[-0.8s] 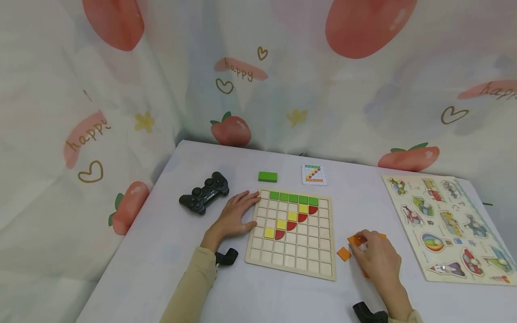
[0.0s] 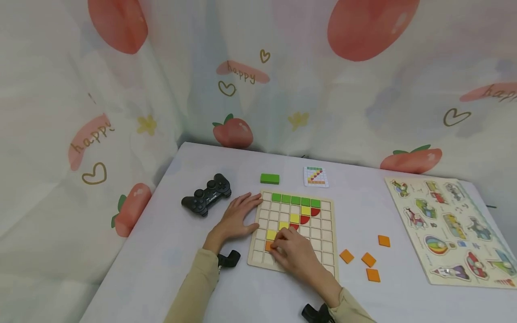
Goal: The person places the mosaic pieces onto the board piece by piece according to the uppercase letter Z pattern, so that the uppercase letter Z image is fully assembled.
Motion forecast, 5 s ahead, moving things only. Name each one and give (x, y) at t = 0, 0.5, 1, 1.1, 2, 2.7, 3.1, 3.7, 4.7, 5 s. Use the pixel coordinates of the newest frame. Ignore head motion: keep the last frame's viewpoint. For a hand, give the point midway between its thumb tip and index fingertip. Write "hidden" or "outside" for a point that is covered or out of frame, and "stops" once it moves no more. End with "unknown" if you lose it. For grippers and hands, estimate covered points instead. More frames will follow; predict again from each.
orange square mosaic tile: (347, 257) (347, 257) (345, 256) (344, 253) (282, 248) stops
orange square mosaic tile: (368, 259) (368, 259) (368, 259) (368, 259) (368, 259) (368, 259) (366, 257) (295, 251) stops
right hand: (280, 250) (334, 243) (353, 258) (353, 255) (291, 252) (360, 252) (372, 258) (305, 254) (373, 271) (379, 274)

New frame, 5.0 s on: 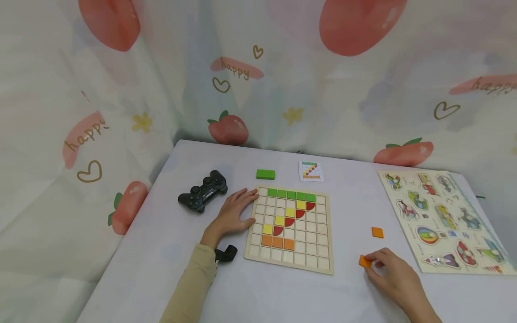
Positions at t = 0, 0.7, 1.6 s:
orange square mosaic tile: (365, 262) (299, 246) (300, 247)
right hand: (372, 265) (310, 250) (377, 232)

